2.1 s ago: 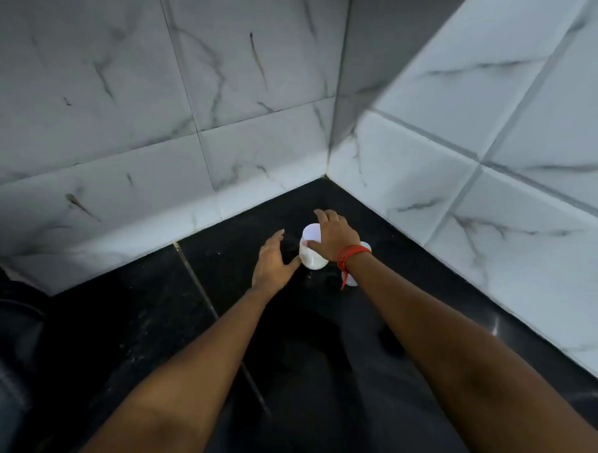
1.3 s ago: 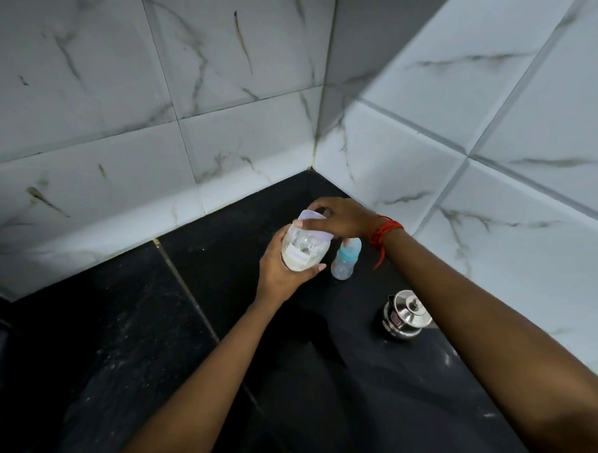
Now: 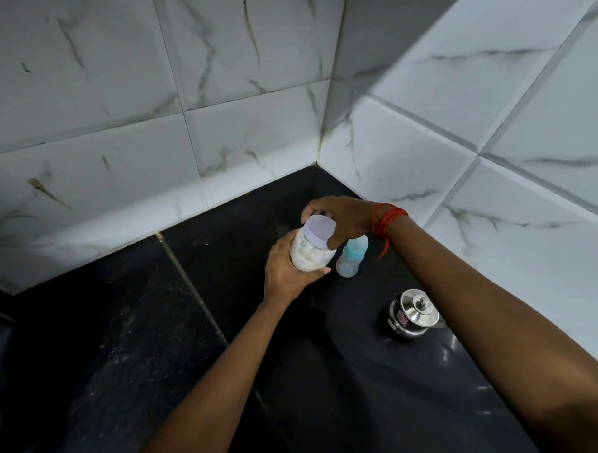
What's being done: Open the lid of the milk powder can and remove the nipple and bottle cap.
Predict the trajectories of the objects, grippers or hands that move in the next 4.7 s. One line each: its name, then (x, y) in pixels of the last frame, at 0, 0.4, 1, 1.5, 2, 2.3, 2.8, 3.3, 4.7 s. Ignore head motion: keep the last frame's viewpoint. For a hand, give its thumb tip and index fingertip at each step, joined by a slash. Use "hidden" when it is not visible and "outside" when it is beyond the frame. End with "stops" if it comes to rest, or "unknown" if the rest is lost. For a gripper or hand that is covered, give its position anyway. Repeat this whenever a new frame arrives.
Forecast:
clear milk powder jar: (311, 251) (301, 270) stops
lilac jar lid: (320, 230) (309, 205) (308, 241) (317, 243) stops
baby bottle: (349, 265) (349, 265) (349, 265) (347, 266) (340, 295) (344, 302) (355, 318) (335, 294) (351, 285)
clear bottle cap: (358, 243) (358, 243) (358, 243) (353, 242) (364, 270) (371, 276) (376, 271) (388, 240) hidden
nipple with blue ring: (353, 252) (353, 252) hidden hidden (354, 281) (360, 287) (360, 290) (340, 267) (375, 261)
left hand: (331, 270)/(299, 232) (318, 292)/(293, 259) (314, 290)/(289, 256) (301, 298)/(271, 273) (353, 310)/(331, 269) (359, 319)/(353, 290) (359, 331)/(360, 302) (349, 304)/(338, 281) (370, 300)/(344, 279)
right hand: (330, 249)/(307, 225) (312, 222)/(303, 192) (315, 253)/(308, 229) (345, 255)/(352, 240) (362, 291)/(352, 270) (360, 293)/(359, 271) (381, 289)/(365, 264) (382, 246)/(386, 228) (353, 251)/(371, 266)

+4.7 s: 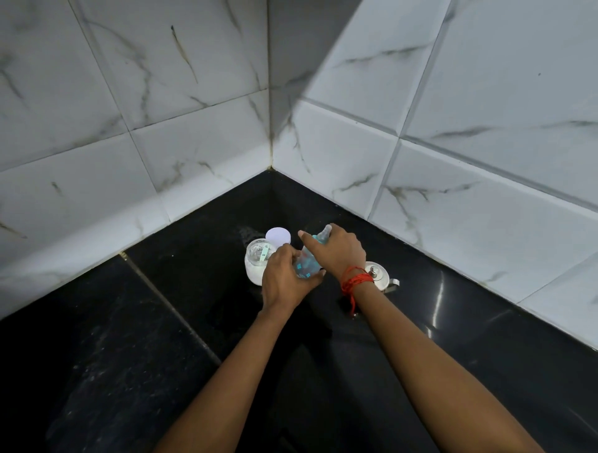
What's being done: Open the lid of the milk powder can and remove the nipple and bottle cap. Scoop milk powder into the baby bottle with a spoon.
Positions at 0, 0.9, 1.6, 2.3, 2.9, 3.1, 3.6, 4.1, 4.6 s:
clear milk powder jar: (259, 262) (259, 262) (259, 262) (259, 262) (259, 262) (259, 262) (261, 259) (266, 256) (255, 239)
baby bottle: (307, 264) (305, 273) (306, 276) (307, 281) stops
nipple with blue ring: (320, 237) (317, 253) (323, 237) (302, 243) (301, 252) stops
pale green measuring scoop: (263, 253) (263, 253) (263, 253) (263, 253) (263, 253) (263, 253) (264, 252) (263, 245) (262, 236)
left hand: (325, 274)/(299, 259) (318, 288)/(304, 267) (315, 293)/(303, 269) (313, 300)/(304, 278) (303, 296)/(291, 283) (280, 298)/(272, 292) (277, 278)/(258, 246) (279, 273)/(260, 235) (270, 255)/(241, 223)
right hand: (301, 232)/(319, 244) (313, 263)/(306, 237) (323, 247)/(317, 222) (303, 253)/(300, 238) (293, 238)/(295, 231) (286, 240)/(285, 234) (270, 246)/(263, 240) (293, 252)/(285, 257) (285, 232)/(285, 233)

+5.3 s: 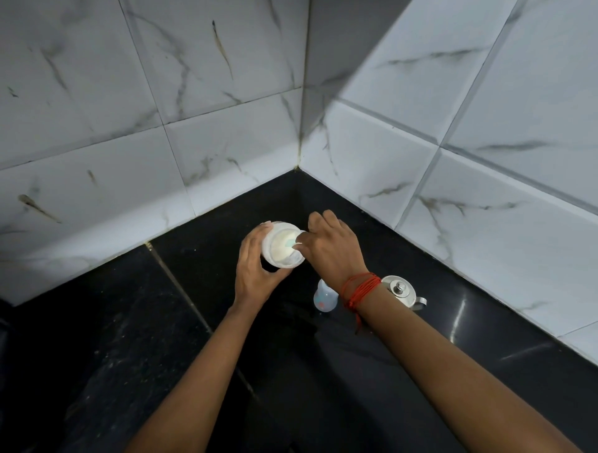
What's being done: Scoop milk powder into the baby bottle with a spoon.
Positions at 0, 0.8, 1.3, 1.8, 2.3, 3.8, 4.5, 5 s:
clear milk powder jar: (283, 246) (286, 253) (290, 255) (289, 256) (281, 262) stops
baby bottle: (325, 297) (325, 297) (325, 297) (325, 297) (325, 297) (329, 274) (332, 268) (329, 266)
pale green measuring scoop: (292, 243) (293, 252) (304, 233) (304, 242) (324, 241) (351, 261) (348, 253) (347, 254)
left hand: (296, 262)/(269, 229) (303, 272)/(278, 235) (307, 272)/(278, 236) (309, 274)/(280, 239) (301, 278)/(272, 250) (340, 289)/(320, 270) (343, 281)/(326, 263) (340, 280)/(322, 260)
right hand: (298, 248)/(311, 248) (297, 245)/(301, 261) (326, 222)/(321, 234) (323, 231)/(321, 246) (345, 232)/(340, 245) (373, 262)/(369, 271) (366, 263)/(362, 258) (364, 263)/(362, 259)

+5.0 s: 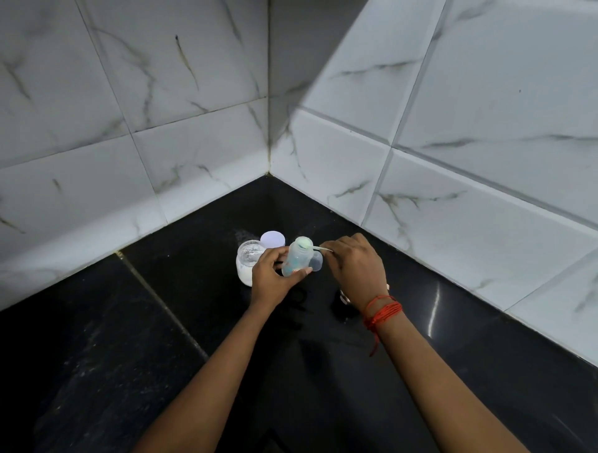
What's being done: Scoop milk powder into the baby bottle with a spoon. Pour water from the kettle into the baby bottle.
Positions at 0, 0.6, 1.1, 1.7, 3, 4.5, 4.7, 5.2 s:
baby bottle: (297, 259) (293, 258) (295, 259) (295, 266) (310, 283) (338, 242) (339, 250) (334, 252)
pale green measuring scoop: (313, 246) (309, 246) (309, 243) (310, 255) (254, 253) stops
small steel kettle: (346, 297) (346, 297) (346, 297) (346, 297) (346, 297) (396, 209) (387, 212) (376, 218)
left hand: (309, 270)/(291, 254) (304, 270)/(287, 254) (305, 273)/(289, 256) (306, 278)/(289, 262) (316, 299)/(306, 280) (345, 257)/(332, 236) (347, 264)/(333, 243) (344, 266)/(329, 244)
right hand: (327, 251)/(325, 247) (328, 251)/(324, 249) (330, 248)/(326, 250) (325, 259)/(320, 259) (372, 264)/(378, 276) (404, 192)/(419, 211) (391, 194)/(413, 212) (377, 198)/(400, 213)

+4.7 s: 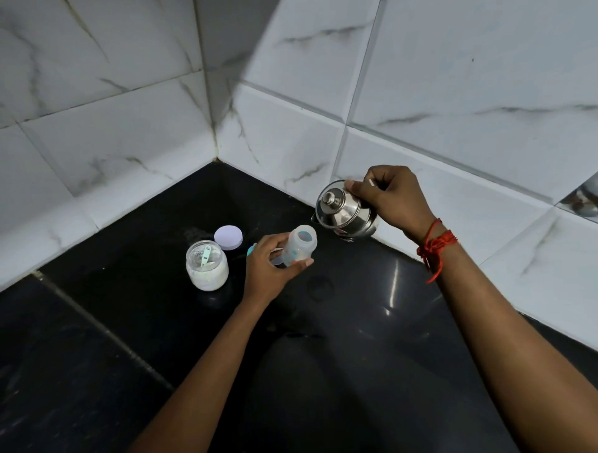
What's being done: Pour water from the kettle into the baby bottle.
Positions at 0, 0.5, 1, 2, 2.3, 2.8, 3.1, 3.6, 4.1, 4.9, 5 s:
baby bottle: (299, 246) (294, 248) (293, 255) (295, 251) (290, 252) (293, 249) (291, 252) (293, 259) (294, 252) stops
small steel kettle: (346, 210) (334, 219) (326, 222) (327, 222) (330, 223) (329, 221) (334, 220) (347, 207) (356, 199) (372, 185) (370, 186)
left hand: (309, 259)/(292, 238) (306, 261)/(287, 239) (304, 268)/(286, 246) (305, 264)/(288, 241) (300, 265)/(282, 243) (302, 264)/(285, 240) (302, 266)/(284, 244) (301, 274)/(283, 252) (303, 268)/(288, 244) stops
right hand: (349, 182)/(373, 200) (335, 188)/(360, 202) (329, 191)/(353, 206) (331, 192)/(359, 208) (335, 193)/(362, 207) (333, 190)/(360, 206) (336, 189)/(364, 204) (346, 171)/(373, 181) (343, 163)/(380, 172) (355, 145)/(390, 152) (353, 145)/(390, 152)

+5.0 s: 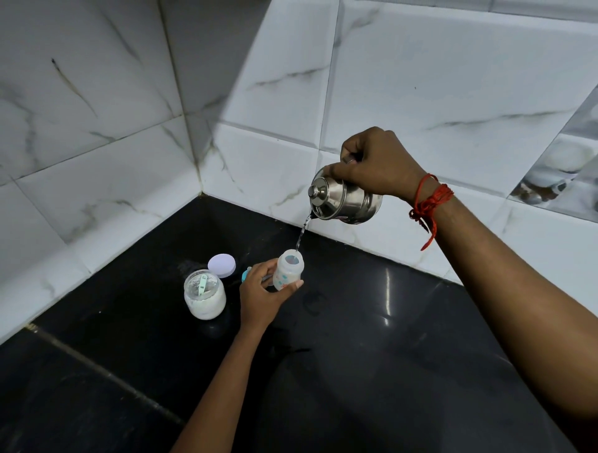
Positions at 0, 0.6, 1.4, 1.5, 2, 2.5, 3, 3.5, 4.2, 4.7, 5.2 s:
small steel kettle: (343, 196) (338, 200) (333, 199) (333, 199) (334, 197) (333, 199) (332, 202) (331, 203) (331, 203) (335, 224) (342, 237)
left hand: (298, 283)/(281, 263) (297, 285)/(280, 266) (296, 284)/(279, 265) (296, 283)/(279, 263) (295, 283)/(278, 263) (295, 287)/(278, 269) (293, 289)/(275, 270) (295, 291)/(276, 273) (294, 292)/(275, 274) (301, 288)/(283, 267) (305, 289)/(288, 266)
right hand: (327, 167)/(358, 169) (324, 172)/(351, 175) (316, 172)/(343, 174) (316, 171)/(343, 173) (315, 170)/(344, 172) (315, 173)/(343, 173) (314, 175)/(341, 176) (312, 177)/(339, 178) (313, 175)/(341, 177) (322, 196)/(348, 200) (339, 207)/(360, 222)

